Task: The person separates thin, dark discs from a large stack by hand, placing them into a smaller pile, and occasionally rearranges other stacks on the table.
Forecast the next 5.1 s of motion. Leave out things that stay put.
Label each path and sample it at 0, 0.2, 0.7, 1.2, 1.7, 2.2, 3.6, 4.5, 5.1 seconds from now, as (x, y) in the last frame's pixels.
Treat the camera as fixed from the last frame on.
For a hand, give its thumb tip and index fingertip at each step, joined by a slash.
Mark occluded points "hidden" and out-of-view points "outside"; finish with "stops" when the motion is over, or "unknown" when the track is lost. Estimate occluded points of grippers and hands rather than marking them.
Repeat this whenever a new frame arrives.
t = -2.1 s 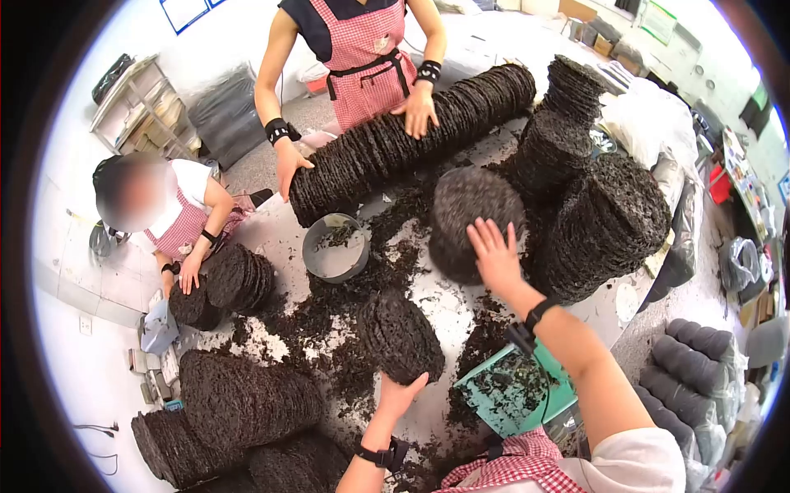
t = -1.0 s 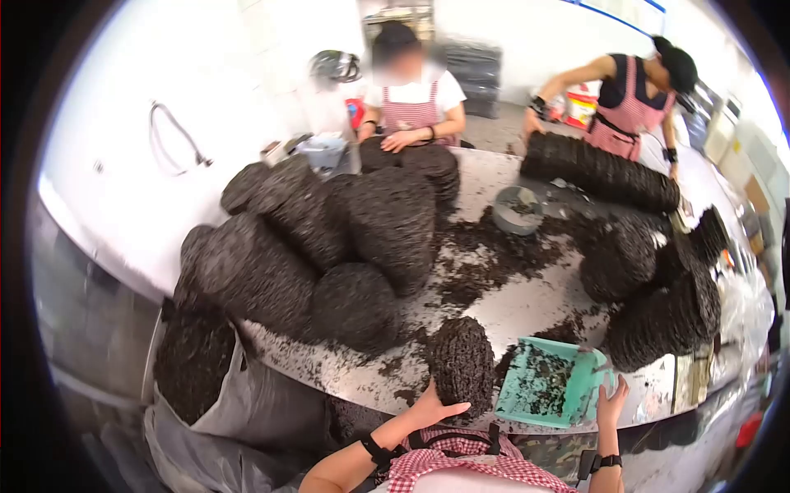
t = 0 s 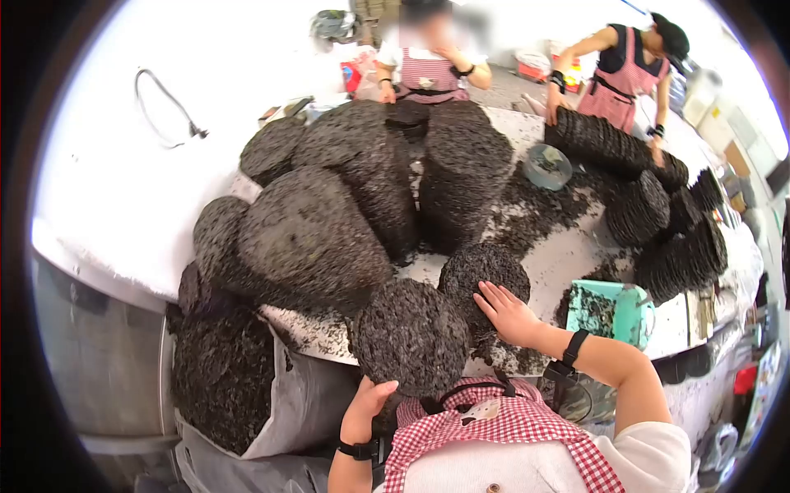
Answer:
short stack of dark seaweed discs: (411, 336) (431, 306) (419, 273) (412, 282) (467, 287) (509, 277) (532, 309) (533, 271) (508, 275)
left hand: (393, 385)/(389, 351) (406, 355)/(408, 322) (388, 323)/(394, 288) (390, 337)/(387, 301) (445, 332)/(440, 304) (506, 335)/(487, 308) (511, 337)/(500, 316) (526, 304)/(518, 288) (507, 304)/(499, 287)
right hand: (499, 327)/(478, 293) (504, 324)/(496, 294) (515, 325)/(512, 302) (515, 306)/(510, 293) (571, 284)/(574, 291) (543, 319)/(538, 293) (604, 264)/(601, 263) (546, 315)/(556, 285) (574, 287)/(576, 269)

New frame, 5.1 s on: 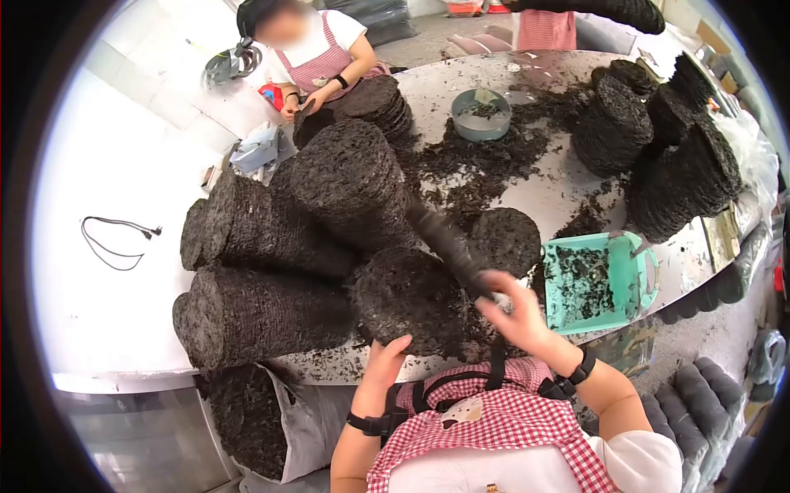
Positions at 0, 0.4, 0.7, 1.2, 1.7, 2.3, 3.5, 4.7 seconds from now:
short stack of dark seaweed discs: (409, 299) (416, 299) (409, 308) (416, 303) (409, 309) (412, 295) (401, 317) (410, 308)
left hand: (407, 338)/(405, 313) (404, 343)/(402, 315) (391, 351)/(389, 326) (389, 344)/(392, 322) (391, 344)/(392, 323) (444, 341)/(430, 307) (408, 351)/(390, 326) (442, 355)/(431, 332)
right hand: (481, 307)/(482, 279) (440, 355)/(445, 331) (527, 234)/(534, 222) (494, 303)/(486, 272) (524, 261)/(532, 259) (450, 336)/(449, 314) (557, 234)/(554, 216) (450, 347)/(434, 306)

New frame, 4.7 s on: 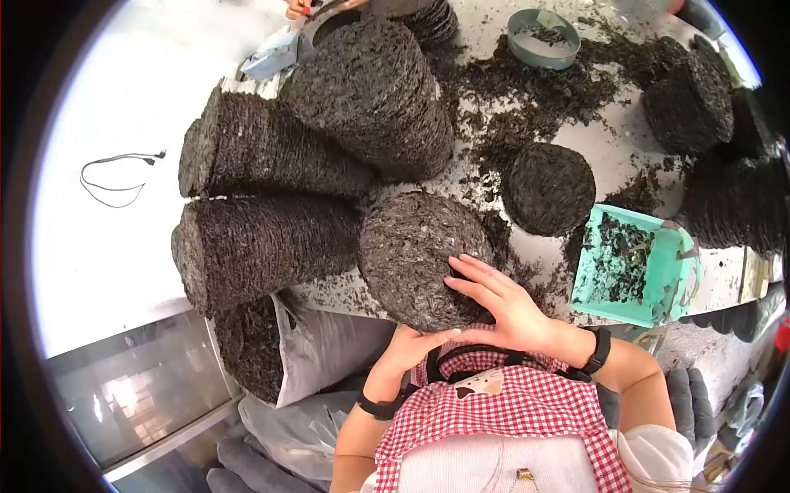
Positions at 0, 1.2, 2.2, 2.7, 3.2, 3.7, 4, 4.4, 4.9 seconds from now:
short stack of dark seaweed discs: (425, 260) (423, 248) (427, 246) (432, 244) (432, 248) (424, 254) (429, 261) (427, 254) (439, 253)
left hand: (451, 330)/(444, 297) (377, 286)/(354, 285) (419, 311)/(418, 278) (422, 313)/(421, 280) (402, 315)/(412, 277) (441, 342)/(437, 288) (436, 334)/(435, 288) (412, 328)/(413, 289) (421, 328)/(427, 286)
right hand: (462, 332)/(453, 279) (576, 212)/(571, 215) (488, 287)/(477, 270) (494, 286)/(508, 243) (499, 290)/(506, 254) (462, 338)/(470, 299) (475, 330)/(473, 296) (580, 220)/(597, 212) (502, 293)/(506, 256)

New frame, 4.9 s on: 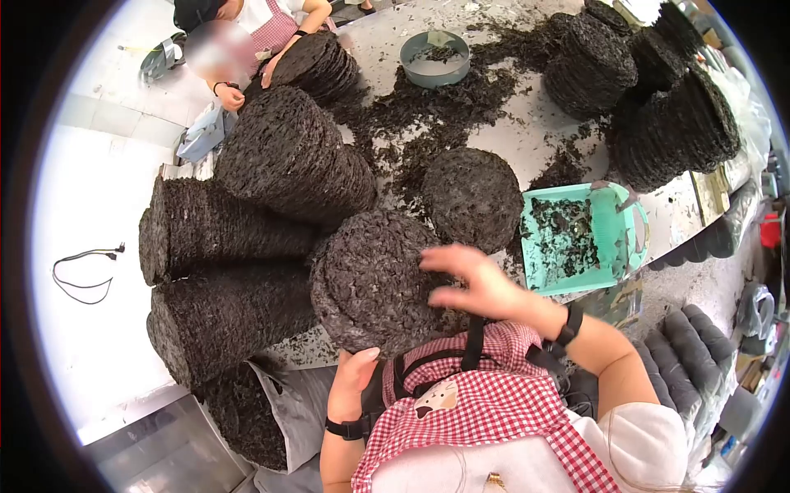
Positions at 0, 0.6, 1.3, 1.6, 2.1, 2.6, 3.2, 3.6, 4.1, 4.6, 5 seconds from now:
left hand: (377, 351)/(373, 313) (380, 362)/(376, 328) (376, 353)/(376, 318) (373, 350)/(375, 322) (388, 330)/(388, 307) (376, 330)/(366, 304) (396, 333)/(388, 307) (376, 343)/(372, 319) (423, 344)/(411, 311) (407, 331)/(392, 300) (416, 327)/(395, 290)
right hand: (437, 298)/(430, 265) (483, 161)/(483, 163) (584, 216)/(578, 214) (500, 246)/(498, 250) (440, 315)/(434, 263) (506, 200)/(504, 193) (503, 179)/(528, 168) (507, 206)/(519, 204) (430, 357)/(419, 315) (512, 202)/(528, 189) (438, 306)/(423, 276)

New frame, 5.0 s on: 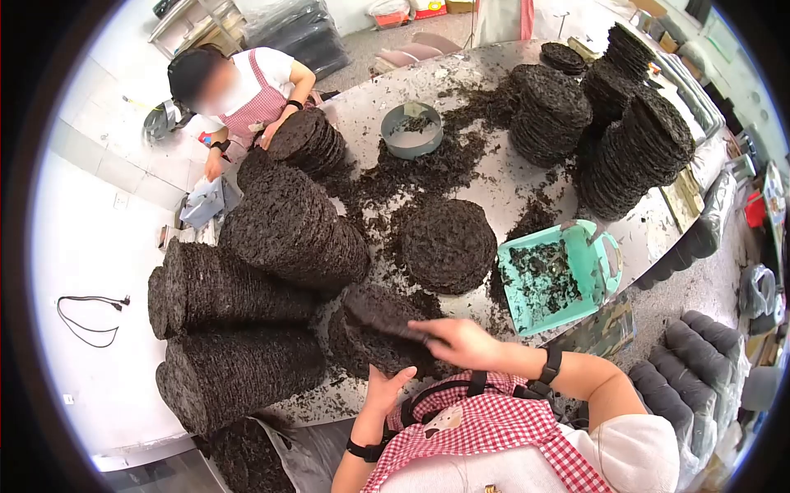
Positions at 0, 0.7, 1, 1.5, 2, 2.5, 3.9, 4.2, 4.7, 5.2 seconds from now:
short stack of dark seaweed discs: (386, 335) (376, 334) (376, 334) (378, 330) (380, 335) (376, 342) (403, 323) (398, 326) (407, 316) (408, 320)
left hand: (414, 368)/(393, 340) (370, 355)/(338, 345) (360, 359)/(349, 360) (362, 361)/(347, 358) (395, 375)/(383, 347) (373, 387)/(370, 360) (437, 364)/(415, 343) (415, 365)/(396, 339) (442, 363)/(415, 336) (455, 356)/(427, 333)
right hand: (431, 347)/(416, 324) (475, 287)/(463, 271) (469, 317)/(460, 295) (421, 362)/(415, 333) (408, 383)/(400, 344) (474, 248)/(490, 233) (451, 340)/(435, 319) (487, 224)/(496, 199) (461, 332)/(438, 305) (465, 347)/(448, 309)

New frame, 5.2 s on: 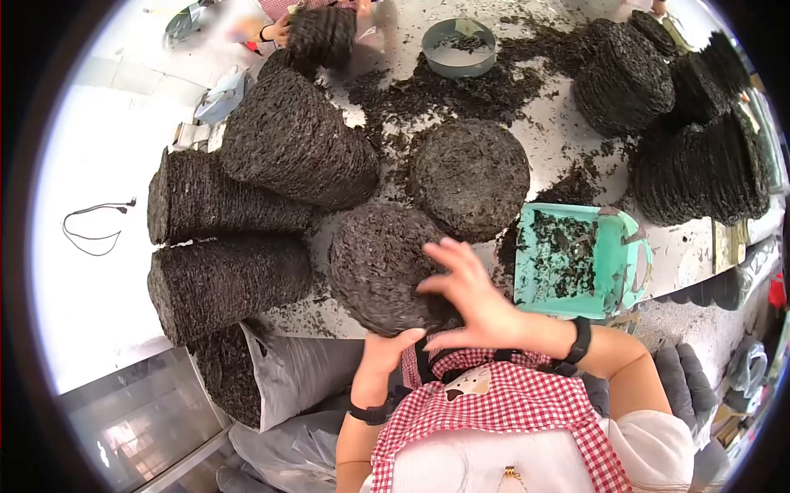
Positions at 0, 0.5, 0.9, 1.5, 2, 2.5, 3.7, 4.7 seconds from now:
short stack of dark seaweed discs: (391, 269) (381, 277) (398, 275) (396, 273) (376, 264) (369, 262) (369, 262) (356, 289)
left hand: (424, 332)/(405, 292) (388, 331)/(375, 297) (433, 333)/(413, 294) (430, 325)/(413, 298) (412, 304)/(384, 279) (475, 236)/(443, 179) (353, 290)/(320, 289) (361, 316)/(356, 289)
right hand: (436, 330)/(428, 282) (502, 206)/(500, 190) (432, 340)/(418, 287) (472, 299)/(472, 243) (515, 197)/(529, 166) (548, 234)/(557, 203) (475, 270)/(465, 246) (360, 330)/(364, 301)

